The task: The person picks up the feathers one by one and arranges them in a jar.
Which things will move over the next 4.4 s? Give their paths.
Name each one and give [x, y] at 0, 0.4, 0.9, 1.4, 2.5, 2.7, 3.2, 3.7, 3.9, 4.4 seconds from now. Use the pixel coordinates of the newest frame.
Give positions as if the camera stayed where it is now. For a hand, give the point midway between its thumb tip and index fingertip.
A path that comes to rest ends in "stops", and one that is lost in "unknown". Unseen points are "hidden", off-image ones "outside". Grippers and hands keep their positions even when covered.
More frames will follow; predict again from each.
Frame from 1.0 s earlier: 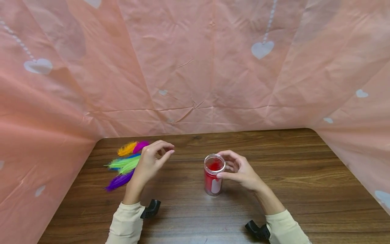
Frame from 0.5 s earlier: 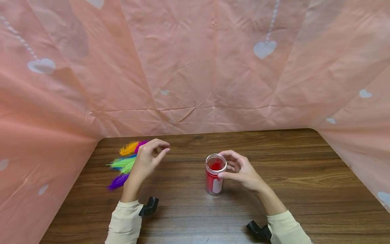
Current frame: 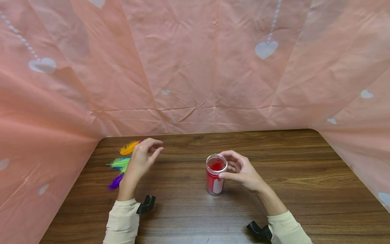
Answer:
light green feather: [125, 169] [125, 169] [125, 169] [125, 169] [144, 161] [144, 161] [144, 161] [145, 160] stops
left hand: [166, 146] [162, 147] [155, 149] [151, 152] [150, 160] [150, 161] [149, 161] [148, 161] [147, 161] [147, 158]

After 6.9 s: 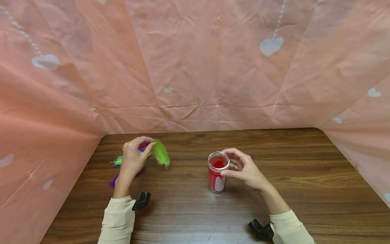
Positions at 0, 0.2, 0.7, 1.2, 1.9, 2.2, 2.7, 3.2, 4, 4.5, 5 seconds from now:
light green feather: [161, 153] [164, 152] [168, 149] [172, 150] [177, 153] [180, 152] [185, 149] [191, 145] [204, 147] [211, 150] [213, 155]
left hand: [158, 142] [158, 142] [161, 142] [162, 143] [167, 143] [170, 143] [174, 140] [179, 139] [193, 139] [202, 142] [209, 147]

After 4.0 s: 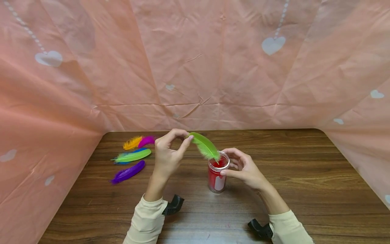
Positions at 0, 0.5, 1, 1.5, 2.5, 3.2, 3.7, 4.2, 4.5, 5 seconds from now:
light green feather: [205, 146] [212, 149] [214, 154] [217, 170] stops
left hand: [194, 137] [203, 140] [210, 145] [216, 148] [202, 145] [183, 141] [174, 142] [165, 144] [159, 146] [156, 147]

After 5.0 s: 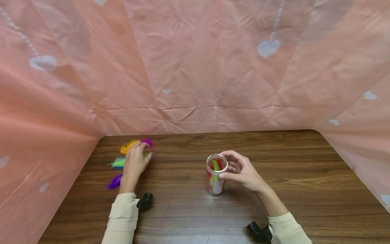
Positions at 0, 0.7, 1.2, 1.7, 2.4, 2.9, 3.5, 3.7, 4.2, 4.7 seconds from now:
light green feather: [121, 162] [121, 162] [121, 162] [121, 162] [121, 162] [118, 156] [119, 150] [118, 149] [115, 152] hidden
left hand: [154, 151] [152, 150] [153, 151] [153, 150] [150, 153] [150, 154] [146, 157] [145, 158] [146, 152] [146, 149]
right hand: [222, 166] [222, 167] [224, 164] [223, 165] [223, 166] [222, 165] [222, 164] [222, 165] [223, 164] [228, 156]

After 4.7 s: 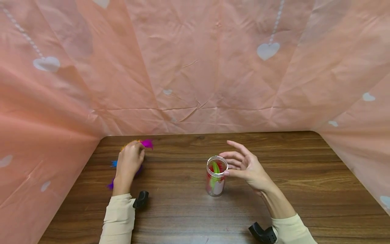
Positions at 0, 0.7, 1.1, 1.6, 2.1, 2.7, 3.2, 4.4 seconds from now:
light green feather: hidden hidden [153, 147] [162, 148] [169, 149] [177, 151] [182, 147] hidden
left hand: [146, 150] [148, 146] [158, 142] [167, 142] [171, 143] [176, 142] [179, 140] unknown

